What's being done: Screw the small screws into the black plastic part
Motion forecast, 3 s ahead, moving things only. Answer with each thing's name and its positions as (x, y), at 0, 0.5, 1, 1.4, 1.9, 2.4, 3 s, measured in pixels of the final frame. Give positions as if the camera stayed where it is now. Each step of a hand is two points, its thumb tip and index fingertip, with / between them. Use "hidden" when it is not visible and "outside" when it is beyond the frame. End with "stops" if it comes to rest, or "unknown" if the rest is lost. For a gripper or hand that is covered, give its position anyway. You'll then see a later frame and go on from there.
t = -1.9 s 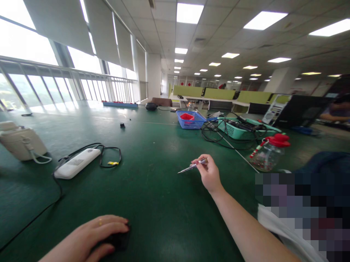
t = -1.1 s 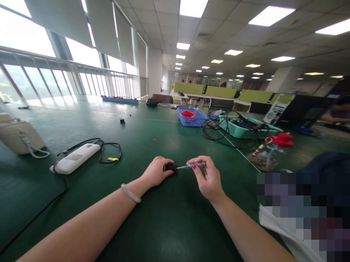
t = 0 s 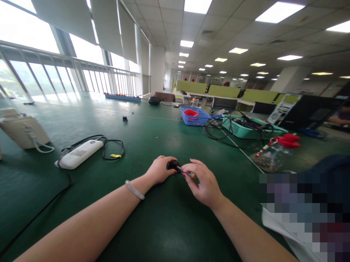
small clear-handled screwdriver: (186, 172) (195, 163) (195, 167) (188, 170) (190, 166) (200, 159) (197, 164)
small black plastic insert: hidden (187, 161) (187, 161) (187, 161) (187, 161) (187, 161) (185, 172)
left hand: (176, 171)/(178, 161) (174, 173)/(177, 159) (175, 173)/(178, 163) (175, 173)/(178, 163) (175, 173)/(178, 163) (169, 161)/(176, 153) (178, 165)/(177, 162)
right hand: (186, 175)/(182, 173) (195, 162)/(194, 161) (195, 163)/(194, 164) (187, 171)/(185, 170) (190, 166)/(188, 166) (200, 161)/(200, 159) (199, 159)/(199, 160)

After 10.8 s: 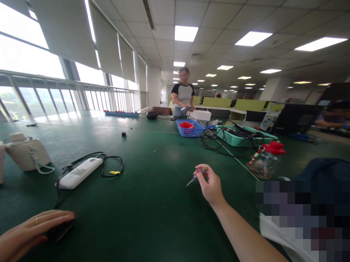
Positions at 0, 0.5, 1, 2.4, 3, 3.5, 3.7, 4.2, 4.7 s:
small clear-handled screwdriver: (196, 177) (196, 177) (196, 177) (179, 194) (172, 190) (181, 198) (181, 196) (184, 196) (179, 198)
black plastic part: hidden (78, 214) (176, 183) (174, 177) stops
right hand: (196, 170)/(195, 169) (196, 170)/(194, 170) (198, 170)/(197, 169) (178, 197)/(170, 195) (169, 210)/(161, 206) (173, 200)/(172, 201) (172, 199)/(173, 200) (177, 197)/(182, 199) (175, 198)/(178, 202)

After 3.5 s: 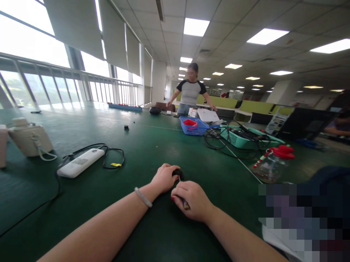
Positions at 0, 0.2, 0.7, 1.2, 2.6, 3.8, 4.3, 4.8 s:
small clear-handled screwdriver: (183, 195) (183, 193) (186, 193) (180, 195) (183, 192) (189, 183) (198, 177) (199, 177)
right hand: (175, 197)/(173, 198) (174, 196)/(175, 196) (179, 194)/(183, 196) (177, 195)/(179, 199) (178, 190)/(180, 195) (184, 181)/(184, 184) (197, 170)/(195, 180) (198, 170)/(196, 181)

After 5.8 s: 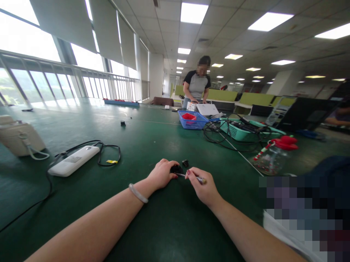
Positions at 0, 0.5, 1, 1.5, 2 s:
small clear-handled screwdriver: (192, 177) (195, 173) (199, 165) (205, 165) (204, 165)
black plastic part: (176, 170) (177, 170) (176, 171) (177, 170) (178, 182)
small black plastic insert: (185, 163) (185, 163) (185, 163) (183, 168) (184, 184)
left hand: (177, 176)/(179, 165) (177, 173)/(180, 165) (165, 167)/(173, 160) (185, 172)/(183, 160) (182, 185)/(185, 182)
right hand: (188, 171)/(187, 181) (192, 166)/(190, 175) (197, 160)/(195, 166) (206, 158)/(201, 166) (205, 158)/(201, 166)

